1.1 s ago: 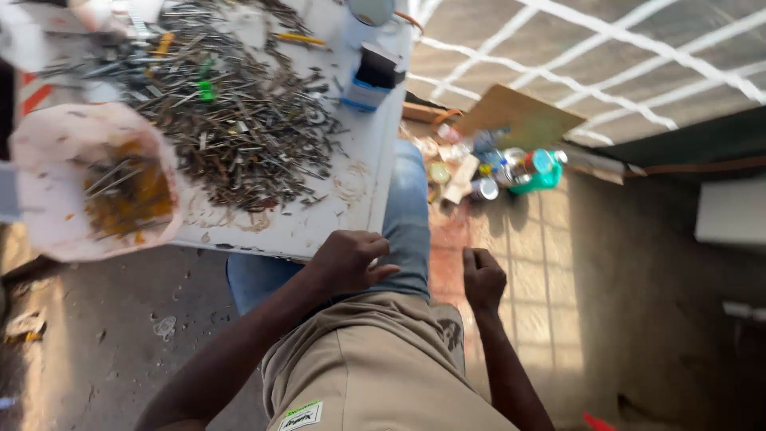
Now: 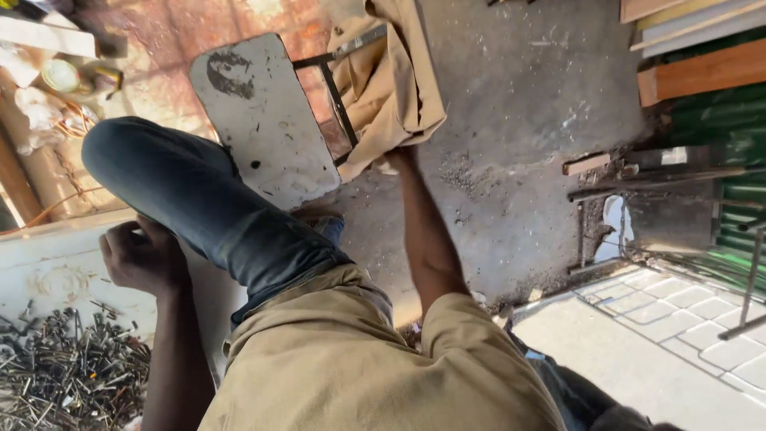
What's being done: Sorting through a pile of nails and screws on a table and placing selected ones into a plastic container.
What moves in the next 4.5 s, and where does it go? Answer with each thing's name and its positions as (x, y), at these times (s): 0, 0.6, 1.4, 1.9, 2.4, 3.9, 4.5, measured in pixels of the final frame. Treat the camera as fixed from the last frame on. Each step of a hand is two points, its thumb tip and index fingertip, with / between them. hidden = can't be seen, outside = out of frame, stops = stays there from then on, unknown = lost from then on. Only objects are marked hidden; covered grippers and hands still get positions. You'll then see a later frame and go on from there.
tan cloth garment: (389, 86) (387, 94) (310, 114) (379, 87) (399, 128) (405, 132) (370, 112)
small bunch of keys: hidden hidden hidden hidden hidden (387, 185) (328, 190)
left hand: (137, 221)/(142, 234) (132, 222)/(136, 237) (330, 184)/(308, 138) (358, 157)/(319, 105) (336, 121)/(354, 151) (412, 281)/(428, 251) (274, 186)/(300, 168)
right hand: (401, 138)/(427, 133) (391, 143)/(402, 135) outside (404, 17)/outside (341, 189)/(339, 190) (383, 201)/(366, 190) (332, 183)/(317, 165)

